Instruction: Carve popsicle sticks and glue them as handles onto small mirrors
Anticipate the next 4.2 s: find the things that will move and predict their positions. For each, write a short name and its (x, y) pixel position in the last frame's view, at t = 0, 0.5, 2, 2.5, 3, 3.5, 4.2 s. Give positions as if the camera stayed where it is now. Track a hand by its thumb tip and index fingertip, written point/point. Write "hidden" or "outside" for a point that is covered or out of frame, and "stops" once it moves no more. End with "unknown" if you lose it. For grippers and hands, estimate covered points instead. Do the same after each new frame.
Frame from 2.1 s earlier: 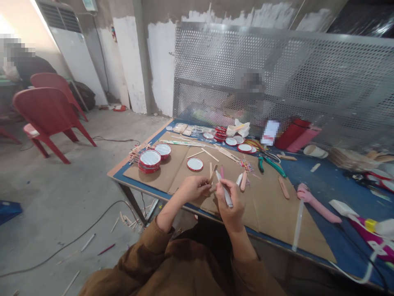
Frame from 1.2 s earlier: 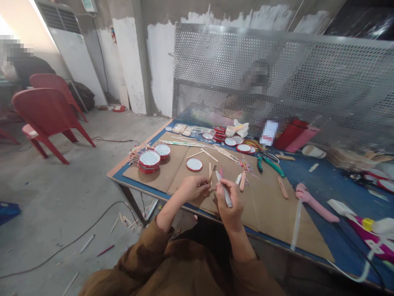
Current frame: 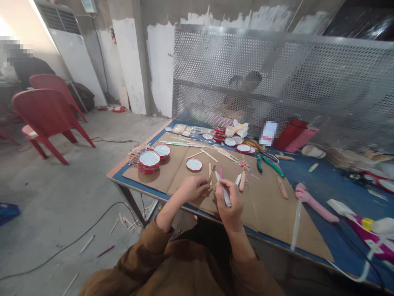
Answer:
wooden popsicle stick: (212, 173) (212, 174) (212, 175) (208, 182) (208, 182) (209, 181) (211, 174)
light grey craft knife: (223, 191) (224, 192) (254, 174) (254, 176) hidden hidden (252, 181)
white marker with red end: (238, 180) (238, 180) (238, 180) (238, 180) (234, 184) (233, 179) (218, 193)
right hand: (219, 188)/(219, 182) (218, 187)/(218, 182) (241, 183)/(239, 186) (241, 185)/(240, 186) (238, 179)/(235, 182) (235, 176)/(234, 175) (217, 185)/(216, 185)

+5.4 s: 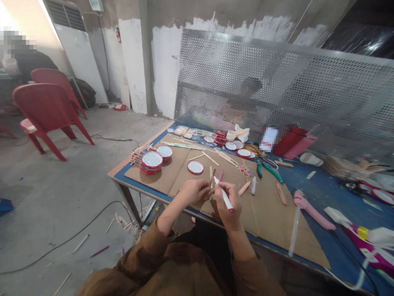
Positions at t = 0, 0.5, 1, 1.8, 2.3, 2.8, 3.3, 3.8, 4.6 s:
white marker with red end: (224, 195) (222, 194) (234, 192) (223, 193) (221, 195) (221, 194) (226, 194) (223, 194) (221, 194)
right hand: (217, 188)/(218, 185) (215, 188)/(215, 186) (228, 184)/(226, 184) (216, 187)/(216, 185) (215, 190)/(215, 186) (214, 189)/(214, 186) (219, 187)/(218, 185) (217, 187)/(218, 184) (215, 187)/(216, 184)

